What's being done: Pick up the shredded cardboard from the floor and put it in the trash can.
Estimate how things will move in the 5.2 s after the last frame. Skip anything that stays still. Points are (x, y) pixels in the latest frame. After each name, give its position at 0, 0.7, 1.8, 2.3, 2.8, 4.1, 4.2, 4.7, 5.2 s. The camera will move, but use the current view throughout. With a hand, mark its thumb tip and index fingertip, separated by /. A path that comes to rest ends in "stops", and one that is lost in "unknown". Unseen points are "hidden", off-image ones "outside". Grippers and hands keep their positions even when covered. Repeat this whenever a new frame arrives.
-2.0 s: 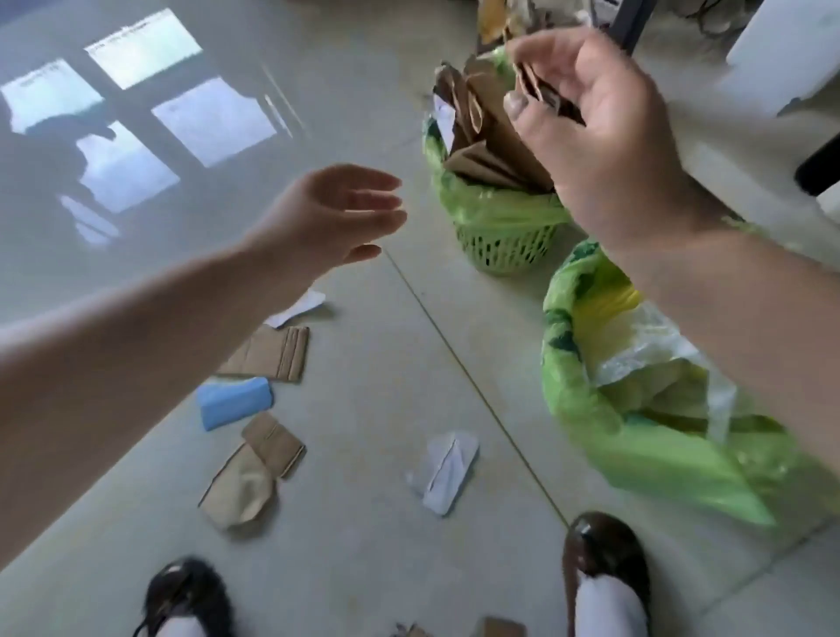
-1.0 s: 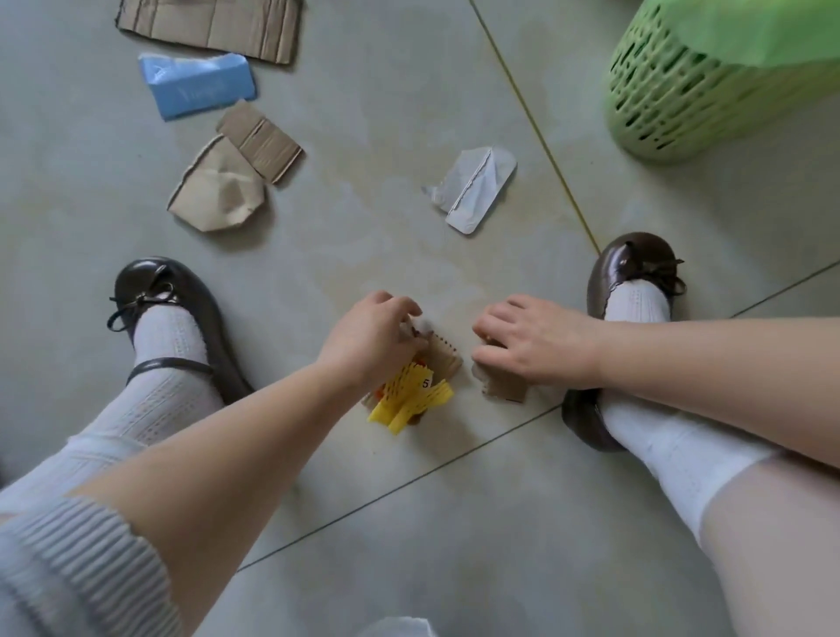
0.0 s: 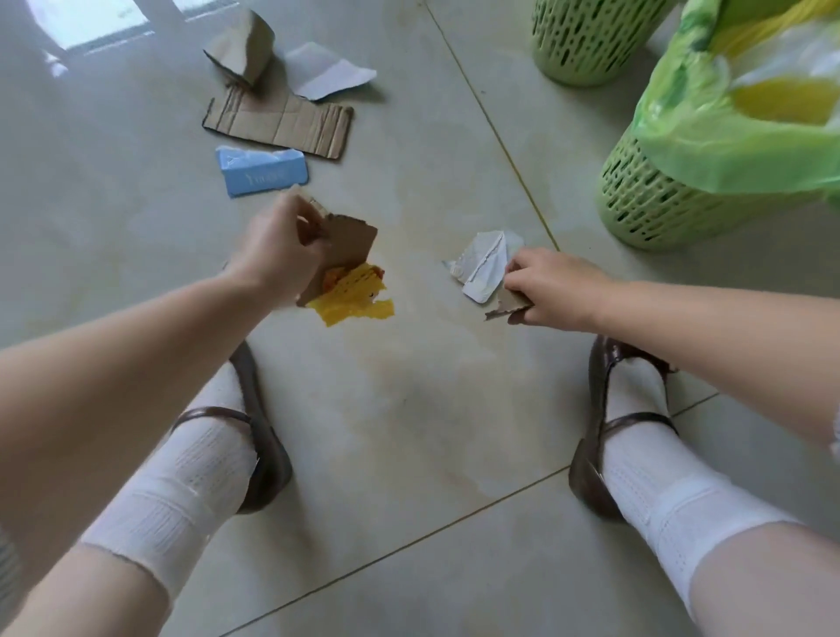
bunch of brown and blue cardboard scraps: (339, 247) (276, 241) (227, 175) (238, 193) (244, 106) (117, 55) (121, 56) (184, 2) outside
bunch of cardboard and white paper scraps: (507, 302) (483, 293) (339, 236) (328, 259) (348, 71) (250, 50) (267, 81) (331, 65) outside
yellow mesh scrap: (349, 297) (392, 305) (392, 305) (392, 305) (392, 305) hidden hidden hidden hidden
left hand: (323, 237)/(322, 219) (284, 227)/(271, 222) (242, 172)/(244, 161) (254, 191)/(249, 172) (265, 114)/(264, 108) (134, 66)/(117, 77) (136, 67)/(119, 73) (186, 3)/(171, 7) outside
right hand: (506, 316)/(515, 298) (481, 280)/(479, 281) (304, 189)/(328, 190) (303, 220)/(304, 196) (302, 26)/(313, 28) (207, 20)/(210, 12) (225, 49)/(232, 44) (270, 7)/outside outside

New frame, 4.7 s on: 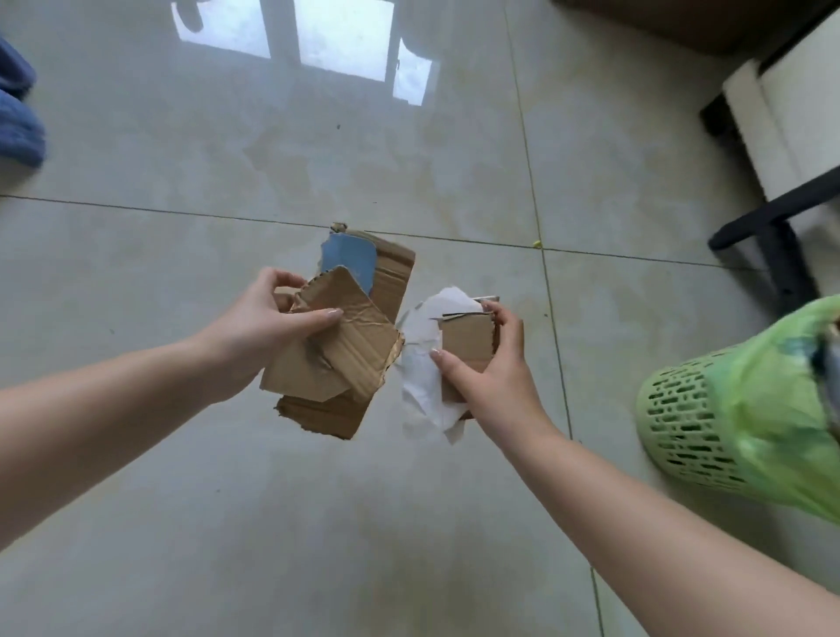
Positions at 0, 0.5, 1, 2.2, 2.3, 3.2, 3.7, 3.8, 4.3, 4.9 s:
bunch of brown and blue cardboard scraps: (344, 334) (760, 357) outside outside outside outside outside outside outside outside
bunch of cardboard and white paper scraps: (449, 357) outside outside outside outside outside outside outside outside outside
left hand: (343, 308)/(322, 285) outside/(839, 337) outside outside outside outside outside outside outside outside
right hand: (430, 351)/(477, 300) outside outside outside outside outside outside outside outside outside

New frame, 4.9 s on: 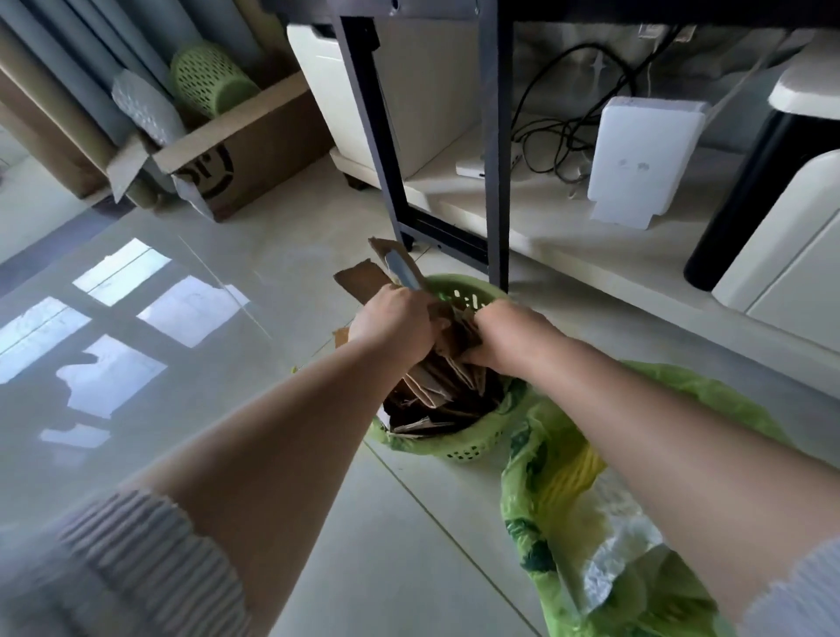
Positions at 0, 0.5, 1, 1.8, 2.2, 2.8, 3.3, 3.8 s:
yellow mesh scrap: hidden outside outside outside outside (683, 531) (661, 501) outside
left hand: (444, 313)/(442, 296) (361, 424)/(337, 371) outside outside outside (657, 573)/(679, 518) (671, 555)/(648, 510) outside/(797, 595)
right hand: (460, 351)/(474, 340) (417, 445)/(414, 359) outside outside outside (746, 559)/(668, 499) (726, 532)/(659, 509) outside

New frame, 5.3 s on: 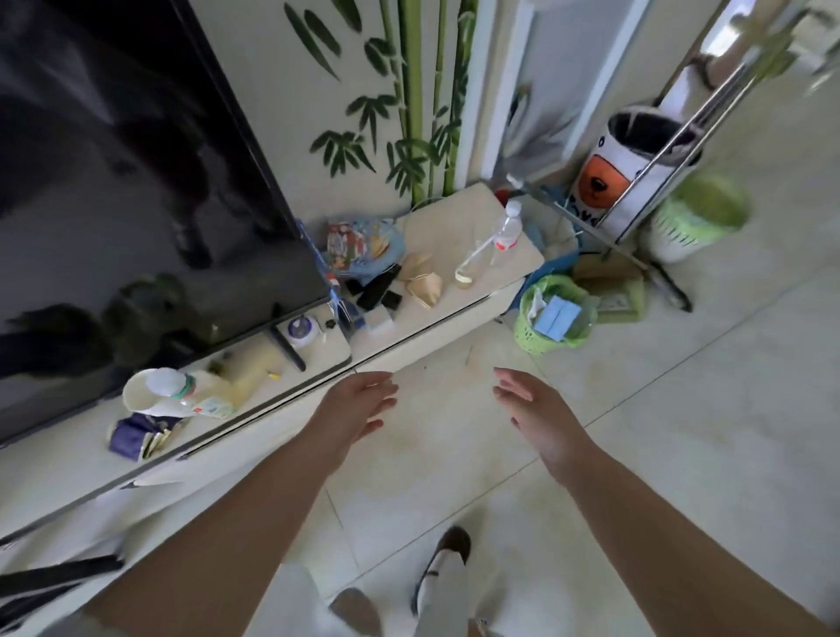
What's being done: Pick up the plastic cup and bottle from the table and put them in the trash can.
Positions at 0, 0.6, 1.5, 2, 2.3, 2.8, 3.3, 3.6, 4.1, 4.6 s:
clear plastic cup with straw: (470, 269) (470, 269) (470, 262) (407, 361) (265, 543) outside outside (212, 619) (200, 615) (200, 615)
clear plastic bottle with red label: (508, 229) (508, 229) (505, 221) (447, 273) (322, 403) (149, 600) (181, 594) (209, 581) (213, 572) (213, 572)
left hand: (395, 384)/(396, 375) (458, 264)/(451, 258) (485, 270)/(454, 234) (437, 367)/(374, 343) (309, 541)/(207, 555) outside outside (239, 636)/(192, 623) outside (175, 587)/(151, 564)
right hand: (496, 389)/(488, 368) (525, 240)/(531, 235) (499, 230)/(502, 209) (444, 289)/(443, 257) (325, 429)/(315, 383) (156, 625)/(138, 571) (186, 611)/(169, 581) (215, 597)/(199, 573) (203, 607)/(190, 556) (238, 535)/(250, 486)

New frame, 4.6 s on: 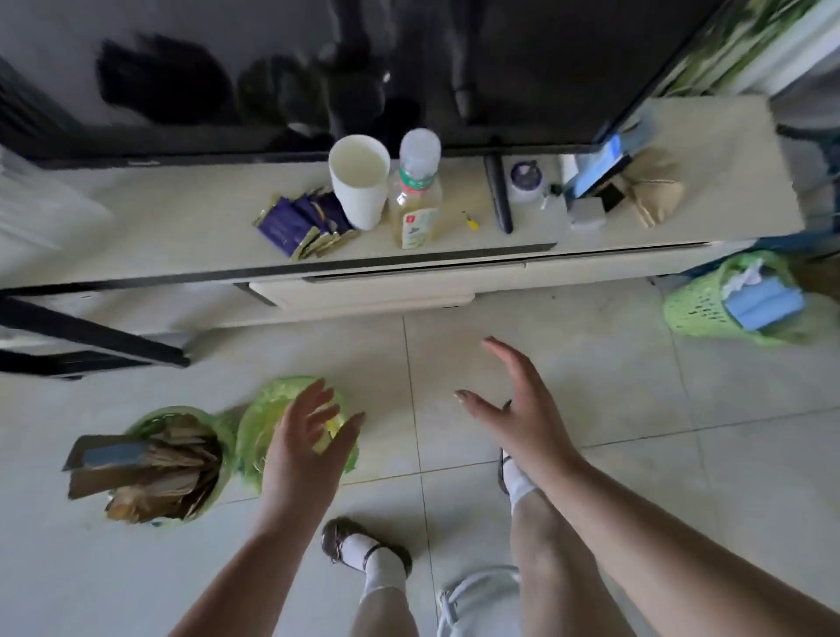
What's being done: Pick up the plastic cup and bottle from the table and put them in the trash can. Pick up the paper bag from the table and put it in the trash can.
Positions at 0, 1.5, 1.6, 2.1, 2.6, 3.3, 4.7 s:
small brown paper bag: (650, 171) (655, 189) (652, 192) (688, 190) (695, 262) (382, 585) (113, 436)
small brown paper bag: (655, 201) (661, 213) (667, 215) (723, 220) (776, 235) (464, 454) (190, 428)
left hand: (360, 422)/(332, 382) (662, 174)/(666, 167) (664, 175)/(665, 166) (698, 167)/(680, 155) (708, 275)/(706, 278) (412, 617)/(405, 612) (91, 443)/(118, 425)
right hand: (457, 395)/(478, 341) (668, 200)/(680, 200) (670, 199)/(681, 200) (737, 205)/(742, 209) (796, 224)/(781, 230) (472, 471)/(473, 451) (197, 429)/(207, 423)

